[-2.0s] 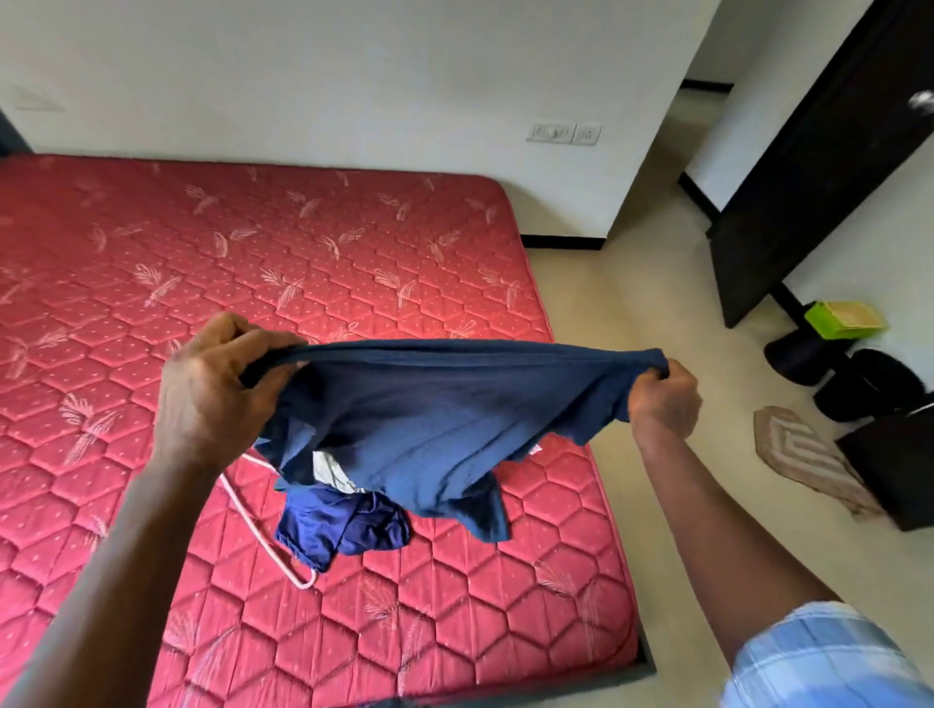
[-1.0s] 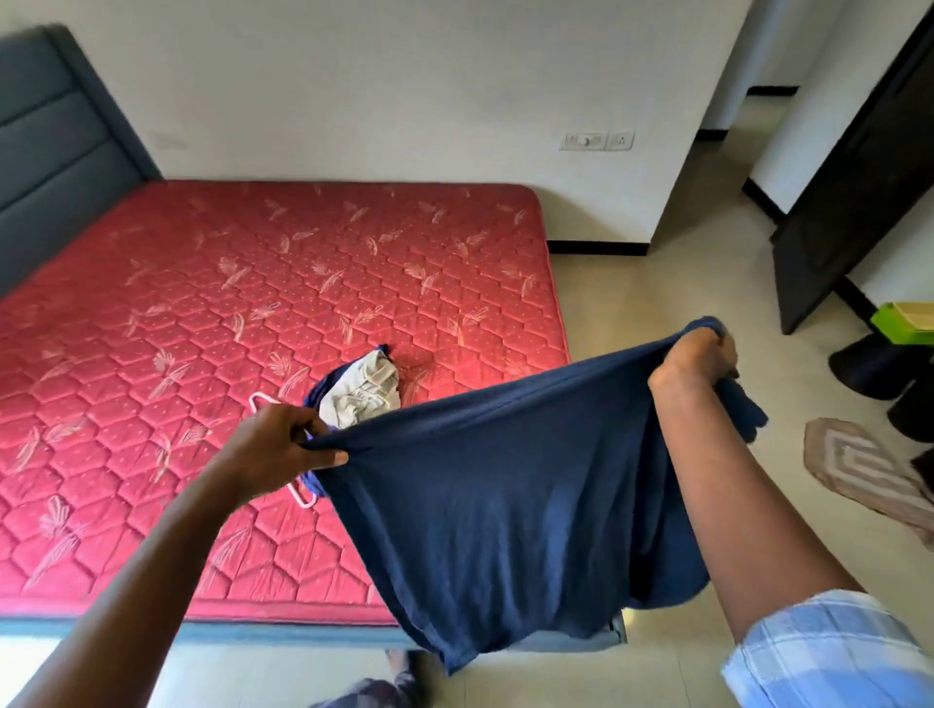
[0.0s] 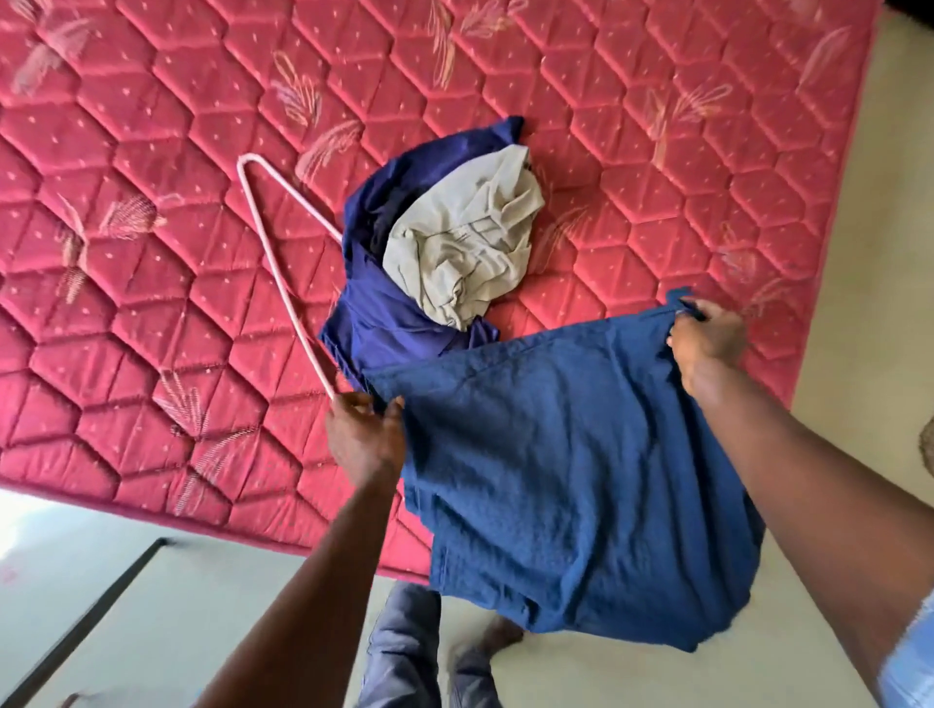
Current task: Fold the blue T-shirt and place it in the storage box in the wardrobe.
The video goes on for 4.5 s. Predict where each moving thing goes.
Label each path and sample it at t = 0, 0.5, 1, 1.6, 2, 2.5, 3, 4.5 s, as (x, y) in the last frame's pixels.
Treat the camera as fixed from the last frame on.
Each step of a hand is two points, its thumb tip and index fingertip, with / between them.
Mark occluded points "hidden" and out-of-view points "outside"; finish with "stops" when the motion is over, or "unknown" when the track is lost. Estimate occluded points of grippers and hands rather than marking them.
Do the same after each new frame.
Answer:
blue T-shirt: (569, 474) (559, 475) (635, 541) outside outside outside (541, 423) (594, 499)
left hand: (402, 401)/(372, 403) (407, 392)/(401, 404) (364, 441)/(337, 405) outside unknown
right hand: (684, 319)/(677, 308) (658, 344)/(659, 340) (893, 369)/(900, 353) outside outside outside (490, 244)/(525, 214) outside

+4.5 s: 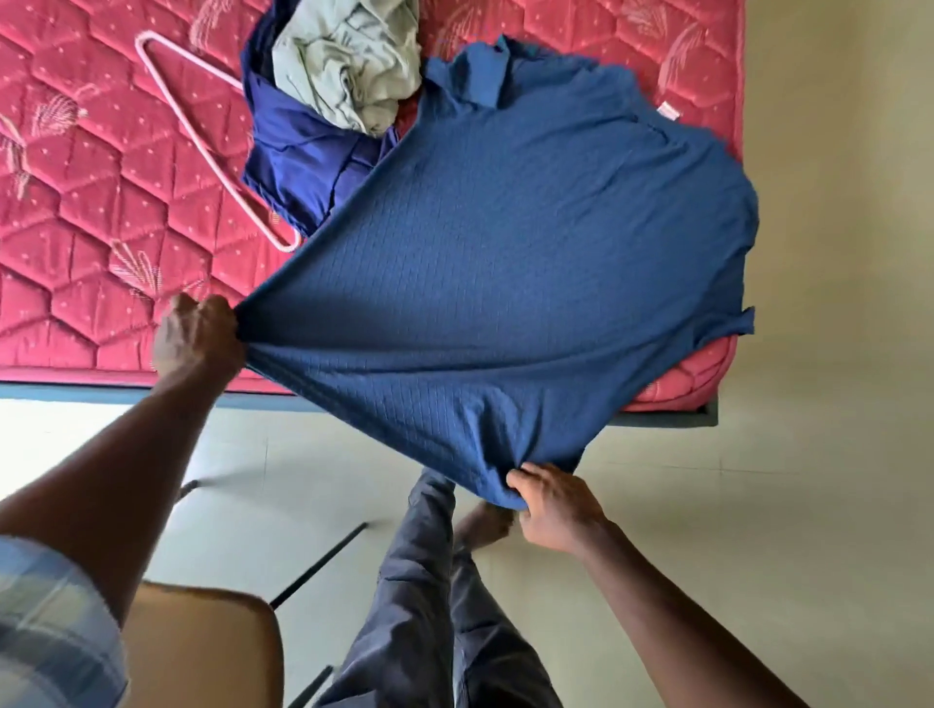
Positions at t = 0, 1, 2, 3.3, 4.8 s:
blue T-shirt: (533, 255) (517, 247) (530, 226) (553, 298) (559, 301)
left hand: (222, 347)/(219, 331) (480, 80)/(476, 67) (453, 106)/(437, 71) (505, 276)/(515, 220) (519, 177)/(502, 173)
right hand: (527, 508)/(514, 494) (625, 161)/(668, 114) (553, 69)/(578, 37) (627, 129)/(599, 100) (568, 124)/(578, 83)

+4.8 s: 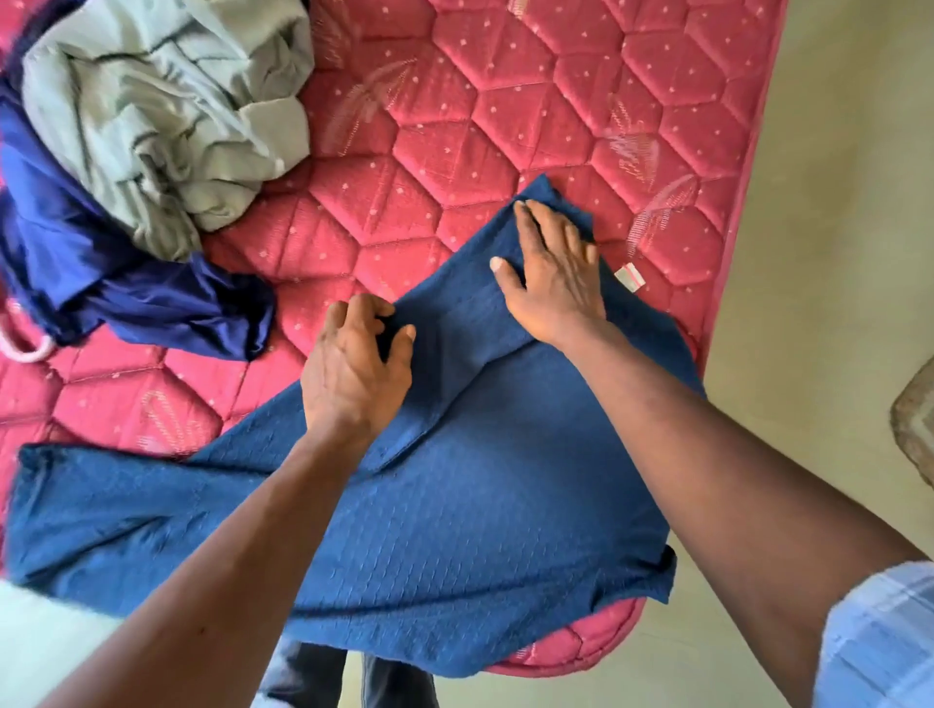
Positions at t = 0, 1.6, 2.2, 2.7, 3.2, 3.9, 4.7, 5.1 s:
blue T-shirt: (438, 489) (422, 482) (410, 495) (415, 476) (425, 455) (443, 492) (442, 461) (425, 463)
left hand: (409, 331)/(390, 315) (73, 586)/(66, 586) (55, 593)/(53, 555) (309, 636)/(328, 665) (358, 697)/(349, 701) (413, 693)/(403, 686) (205, 594)/(200, 585) (227, 589)/(218, 568)
right hand: (502, 262)/(529, 209) (220, 601)/(209, 582) (292, 386)/(273, 381) (493, 550)/(518, 527) (593, 561)/(622, 564) (425, 698)/(431, 669) (270, 647)/(230, 581) (245, 628)/(199, 564)

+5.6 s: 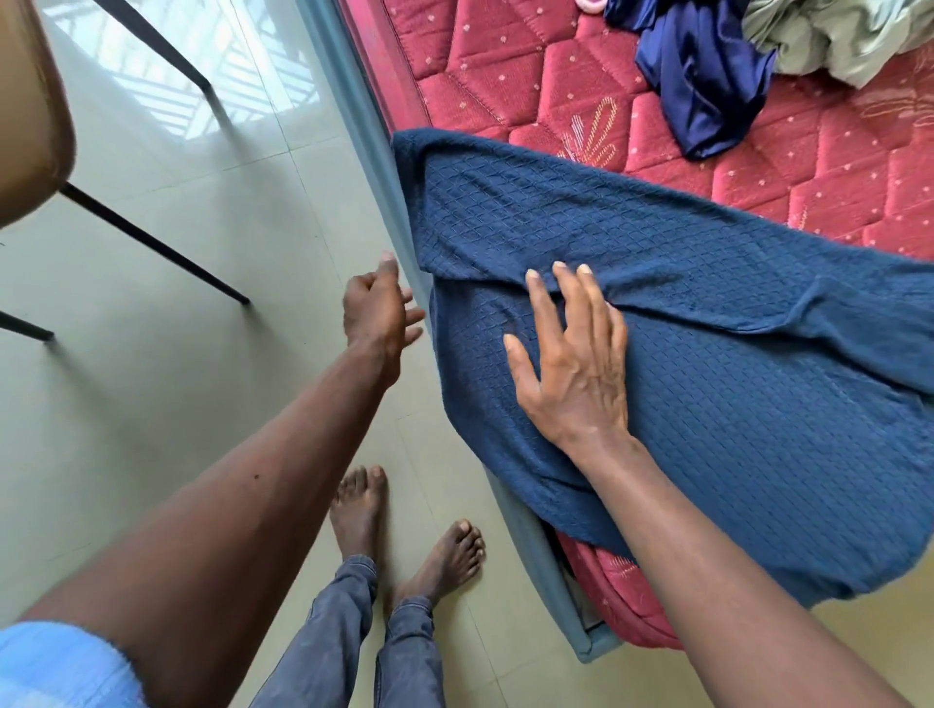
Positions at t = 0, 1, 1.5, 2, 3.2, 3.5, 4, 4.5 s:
blue T-shirt: (686, 358) (672, 379) (703, 379) (742, 379) (698, 329) (717, 325) (758, 334) (735, 316)
left hand: (389, 258)/(396, 281) (492, 501)/(501, 489) unknown
right hand: (514, 334)/(542, 273) (742, 608)/(719, 634) unknown

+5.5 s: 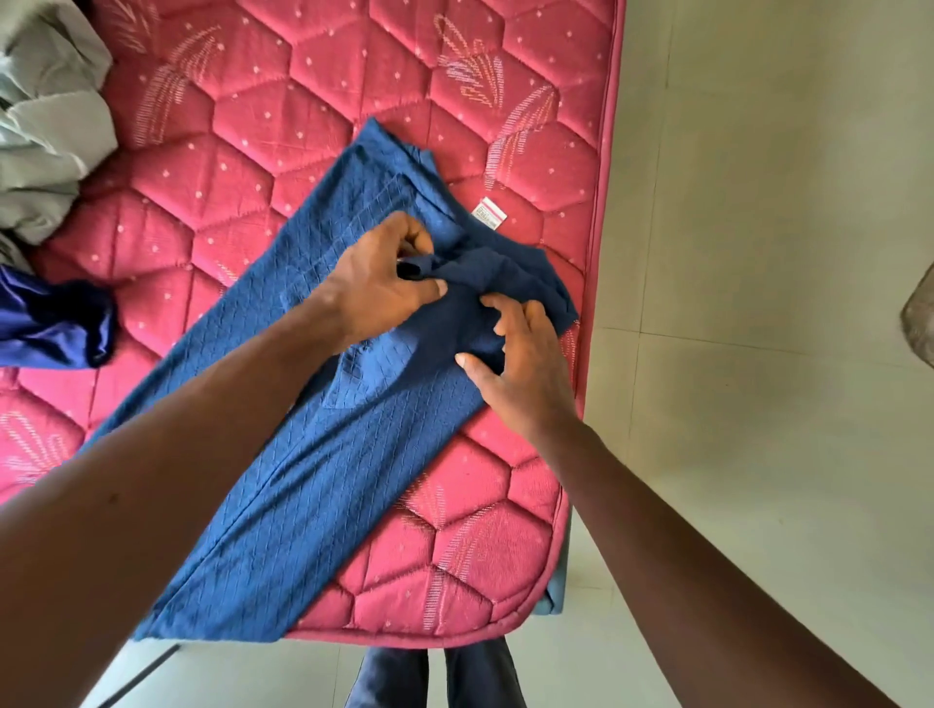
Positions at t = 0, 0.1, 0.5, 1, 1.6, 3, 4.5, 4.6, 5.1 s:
blue T-shirt: (321, 401) (323, 398) (324, 397) (321, 396) (315, 396) (266, 397) (275, 399) (275, 399) (276, 422)
left hand: (443, 286)/(429, 259) (428, 277)/(415, 226) (386, 259)/(375, 254) (378, 238)/(329, 252) (360, 329)/(359, 294) (342, 398)/(340, 350) (192, 460)/(191, 460) (116, 516)/(101, 503) (8, 603)/outside
right hand: (461, 356)/(485, 300) (461, 355)/(484, 299) (459, 352)/(482, 300) (456, 353)/(487, 272) (456, 352)/(504, 254) (452, 261)/(471, 243) (330, 470)/(313, 409) (284, 540)/(265, 497) (218, 672)/(208, 660)

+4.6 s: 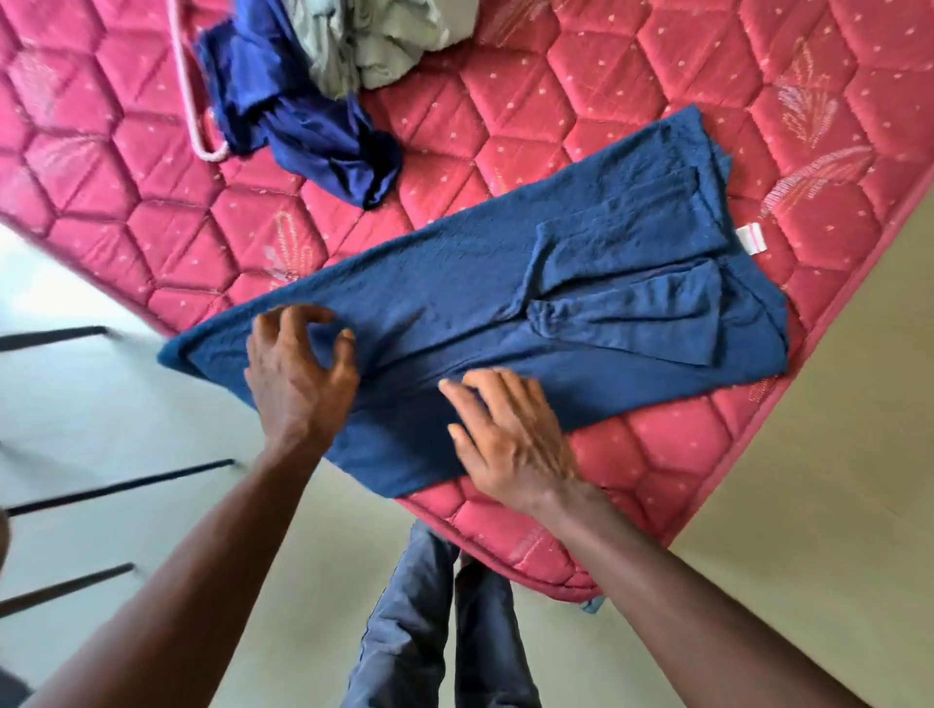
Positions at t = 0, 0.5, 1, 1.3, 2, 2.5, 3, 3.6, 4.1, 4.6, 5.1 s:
blue T-shirt: (496, 307) (484, 326) (436, 349) (459, 341) (538, 311) (519, 313) (532, 322) (525, 326) (519, 331) (579, 316) (591, 302)
left hand: (343, 335)/(330, 319) (217, 358)/(196, 316) (190, 347)/(168, 365) (176, 300)/(178, 293) (353, 255)/(352, 240) (393, 229)/(390, 232) (435, 238)/(428, 241) (315, 274)/(313, 272) (325, 302)/(301, 298) (469, 197)/(464, 207) (457, 225)/(438, 223)
right hand: (456, 424)/(453, 382) (338, 497)/(325, 484) (332, 491)/(322, 486) (408, 450)/(386, 428) (406, 421)/(413, 401) (491, 396)/(493, 395) (502, 452)/(498, 445) (377, 492)/(380, 507) (363, 485)/(384, 492) (524, 481)/(515, 483) (593, 424)/(588, 429)

